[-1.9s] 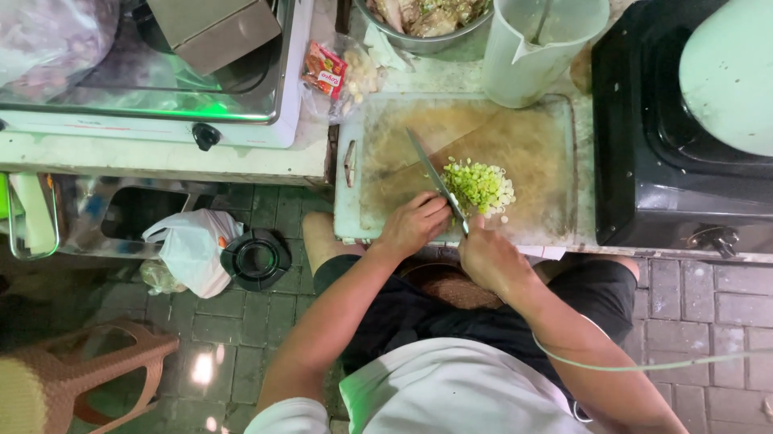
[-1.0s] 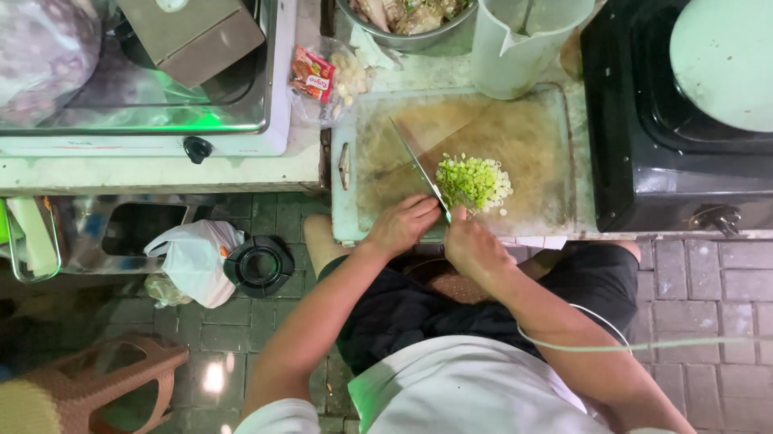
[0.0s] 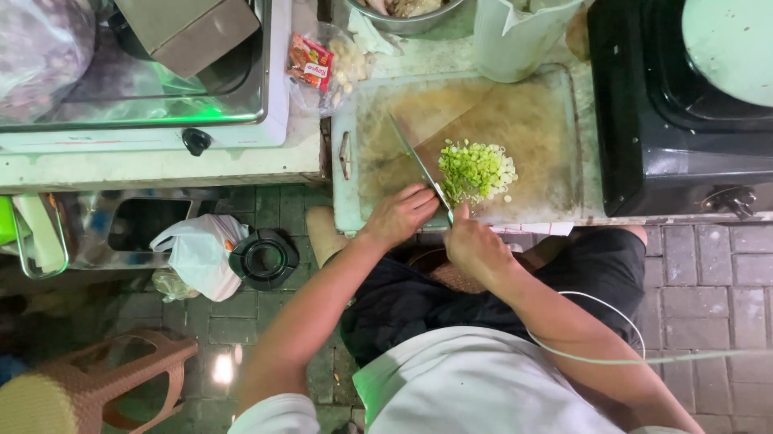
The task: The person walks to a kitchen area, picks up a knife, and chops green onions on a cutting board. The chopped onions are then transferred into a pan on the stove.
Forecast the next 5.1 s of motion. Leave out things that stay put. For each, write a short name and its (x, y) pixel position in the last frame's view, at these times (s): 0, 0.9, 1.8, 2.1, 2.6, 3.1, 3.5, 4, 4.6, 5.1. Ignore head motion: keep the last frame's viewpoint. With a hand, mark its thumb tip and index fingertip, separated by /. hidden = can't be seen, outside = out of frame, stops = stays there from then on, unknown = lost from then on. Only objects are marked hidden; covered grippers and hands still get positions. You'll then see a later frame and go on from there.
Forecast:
kitchen knife: (424, 171) (417, 170) (409, 172) (409, 172) (410, 178) (402, 173) (400, 175) (398, 173) (404, 185) (399, 184)
left hand: (435, 207)/(436, 206) (425, 215)/(430, 208) (422, 216)/(423, 216) (418, 216)/(420, 214) (414, 216)/(413, 219) (414, 217)/(415, 217) (411, 217)/(414, 214) (407, 211)/(410, 211) (425, 244)/(415, 211) (413, 215)/(414, 209)
right hand: (455, 230)/(460, 225) (450, 226)/(451, 220) (441, 213)/(445, 223) (441, 220)/(443, 224) (443, 240)/(445, 233) (431, 225)/(438, 218) (428, 225)/(435, 217) (432, 232)/(437, 224) (442, 245)/(439, 235) (436, 238)/(432, 231)

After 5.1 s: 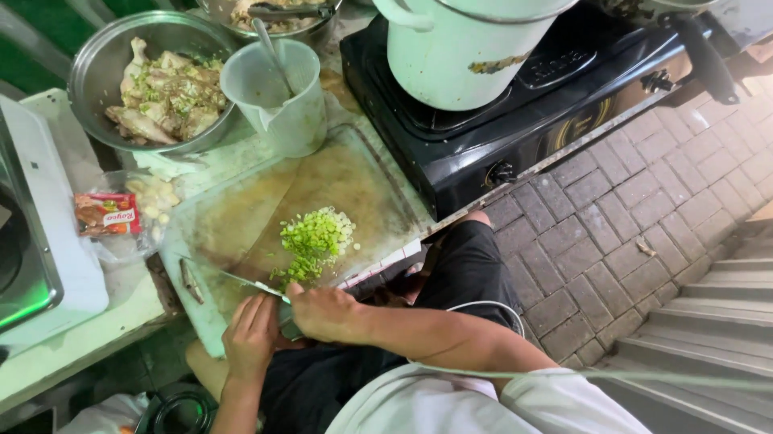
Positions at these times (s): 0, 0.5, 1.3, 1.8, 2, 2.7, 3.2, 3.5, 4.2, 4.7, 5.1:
kitchen knife: (248, 282) (294, 255) (313, 237) (391, 253) (403, 237) (343, 232) (321, 230) (320, 250) (295, 262) (315, 25) outside
chopped green onions: (315, 240) (315, 240) (314, 234) (315, 234) (320, 241) (322, 228) (308, 221) (302, 232) (258, 235) outside outside
left hand: (272, 305)/(271, 298) (285, 275)/(287, 279) (368, 275)/(363, 241) (344, 259)/(325, 221) (323, 259)/(302, 225) (349, 223)/(291, 214) (323, 218)/(309, 209) (310, 221)/(296, 213) (259, 225)/(243, 223) outside outside
right hand: (309, 311)/(304, 306) (346, 280)/(348, 260) (382, 268)/(381, 247) (443, 287)/(440, 261) (453, 273)/(455, 251) (378, 269)/(373, 266) (355, 283)/(350, 278) (344, 298)/(335, 287) (320, 326)/(321, 295) (396, 237)/(392, 158) outside

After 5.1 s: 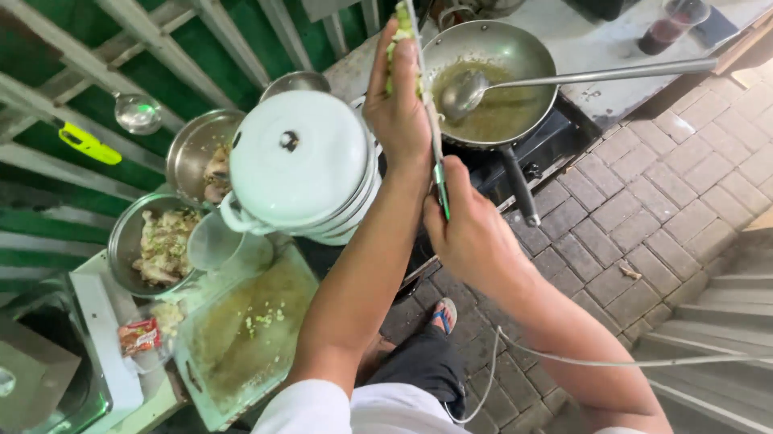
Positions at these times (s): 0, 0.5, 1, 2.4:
kitchen knife: (428, 102) (577, 18) (581, 12) (575, 27)
chopped green onions: (403, 54) outside (551, 4) (551, 4)
left hand: (405, 48)/(393, 26) outside outside/(495, 2) (551, 7)/(546, 4)
right hand: (432, 204)/(439, 172) (586, 65)/(585, 65) (592, 51)/(591, 53) (589, 58)/(588, 56)

